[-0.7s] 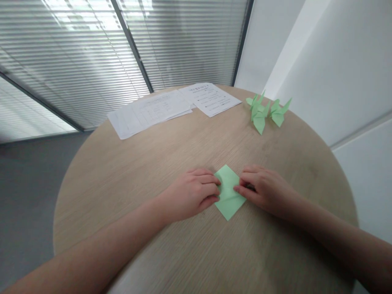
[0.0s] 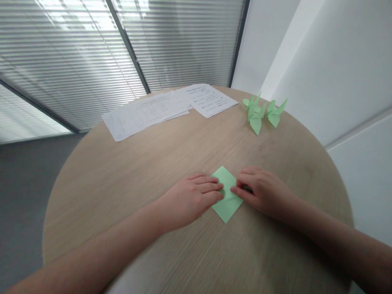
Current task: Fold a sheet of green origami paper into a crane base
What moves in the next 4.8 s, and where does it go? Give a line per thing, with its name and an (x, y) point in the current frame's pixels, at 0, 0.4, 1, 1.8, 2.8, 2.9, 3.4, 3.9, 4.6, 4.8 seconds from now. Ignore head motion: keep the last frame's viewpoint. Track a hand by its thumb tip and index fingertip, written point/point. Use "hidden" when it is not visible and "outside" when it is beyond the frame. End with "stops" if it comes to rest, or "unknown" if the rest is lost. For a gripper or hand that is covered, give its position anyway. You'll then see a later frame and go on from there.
left hand: (217, 204)/(225, 200) (216, 204)/(226, 199) (216, 205)/(226, 200) (216, 203)/(227, 199) (217, 202)/(228, 197) (217, 202)/(227, 197) (217, 202)/(227, 197) (217, 202)/(227, 197) (213, 192)/(217, 188) (209, 185)/(209, 182)
right hand: (233, 189)/(242, 193) (236, 187)/(243, 192) (244, 202)/(236, 201) (243, 192)/(247, 195) (240, 187)/(247, 193) (240, 188)/(245, 192) (244, 191)/(232, 177) (253, 182)/(237, 170) (241, 215)/(231, 210) (237, 226)/(226, 215)

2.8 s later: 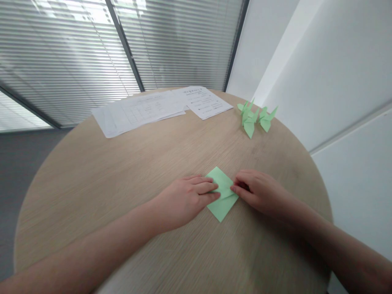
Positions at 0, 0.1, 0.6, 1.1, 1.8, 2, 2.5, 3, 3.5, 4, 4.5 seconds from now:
left hand: (211, 203)/(221, 198) (211, 203)/(221, 198) (211, 203)/(221, 197) (211, 203)/(221, 198) (207, 193)/(212, 189) (203, 186)/(204, 183) (205, 208)/(214, 197) (206, 206)/(216, 193) (206, 206)/(215, 192) (206, 207)/(216, 194) (205, 205)/(213, 189)
right hand: (233, 188)/(240, 194) (234, 189)/(238, 193) (237, 192)/(226, 178) (246, 183)/(231, 172) (234, 215)/(225, 210) (230, 226)/(219, 215) (229, 207)/(218, 202) (231, 195)/(222, 192) (227, 190)/(219, 181) (227, 190)/(217, 183) (223, 191)/(218, 186)

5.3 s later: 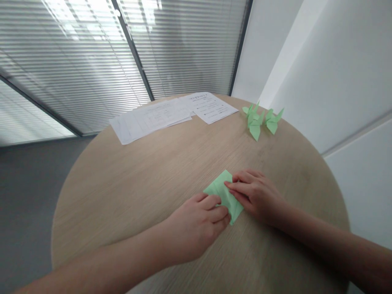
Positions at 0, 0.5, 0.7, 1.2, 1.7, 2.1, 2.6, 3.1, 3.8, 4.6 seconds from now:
left hand: (223, 231)/(231, 221) (213, 213)/(222, 208) (212, 209)/(223, 198) (214, 198)/(218, 184) (218, 208)/(220, 193) (219, 217)/(222, 195) (225, 251)/(230, 223) (219, 215)/(224, 202) (225, 216)/(230, 199) (212, 192)/(208, 176)
right hand: (231, 190)/(226, 189) (233, 190)/(225, 188) (233, 192)/(225, 188) (231, 196)/(225, 186) (231, 196)/(224, 187) (231, 196)/(224, 186) (231, 196)/(224, 186) (235, 190)/(226, 180) (238, 189)/(232, 185) (230, 188)/(229, 184)

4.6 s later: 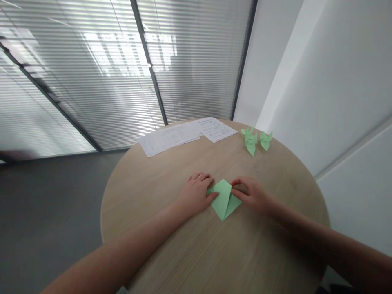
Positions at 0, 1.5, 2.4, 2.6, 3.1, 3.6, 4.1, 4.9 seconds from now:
folded green origami paper: (224, 199) (215, 189) (219, 189) (218, 185) (216, 185) (217, 190) stops
left hand: (217, 194)/(214, 182) (213, 179)/(212, 185) (208, 175)/(213, 179) (211, 174)/(214, 172) (211, 175)/(212, 181) (215, 178)/(213, 183) (216, 182)/(214, 187) (210, 179)/(207, 188)
right hand: (232, 191)/(231, 188) (215, 179)/(217, 181) (225, 176)/(222, 180) (226, 175)/(221, 181) (224, 174)/(216, 175) (217, 178)/(217, 187) (217, 182)/(220, 192) (218, 180)/(230, 190)

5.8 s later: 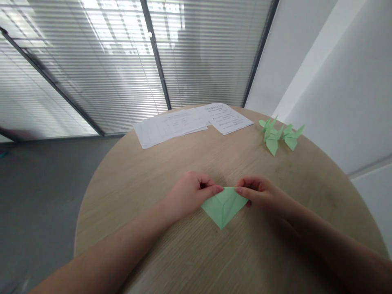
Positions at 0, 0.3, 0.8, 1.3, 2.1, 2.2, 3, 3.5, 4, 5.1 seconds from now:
folded green origami paper: (224, 204) (231, 199) (227, 200) (227, 217) (229, 211) (229, 211) (228, 212) (230, 213) (229, 204) (222, 194)
left hand: (223, 189)/(212, 201) (220, 182)/(213, 195) (216, 182)/(210, 194) (224, 198)/(218, 208) (225, 195)/(208, 205) (225, 195)/(206, 205) (225, 194)/(206, 205) (220, 192)/(203, 202) (221, 194)/(224, 186) (212, 176)/(209, 178)
right hand: (233, 190)/(238, 199) (240, 183)/(249, 193) (238, 186)/(246, 193) (236, 201)/(245, 207) (235, 194)/(244, 205) (236, 193)/(244, 205) (233, 196)/(242, 206) (235, 194)/(255, 204) (235, 186)/(248, 200) (233, 183)/(230, 192)

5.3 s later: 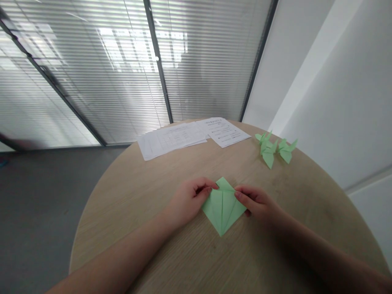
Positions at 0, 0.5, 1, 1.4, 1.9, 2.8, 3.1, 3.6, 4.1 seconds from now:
folded green origami paper: (223, 207) (225, 208) (223, 206) (219, 203) (221, 200) (222, 197) stops
left hand: (210, 189)/(215, 193) (217, 195)/(213, 203) (211, 199)/(215, 196) (214, 200)/(213, 194) (221, 204)/(213, 189) (214, 198)/(216, 182) (219, 203)/(218, 197) (225, 214)/(219, 200) (219, 208)/(220, 202)
right hand: (232, 193)/(230, 204) (232, 192)/(228, 202) (232, 197)/(224, 202) (229, 200)/(219, 199) (228, 199)/(221, 182) (240, 202)/(230, 180) (234, 199)/(228, 182) (231, 198)/(228, 183) (223, 203)/(226, 185)

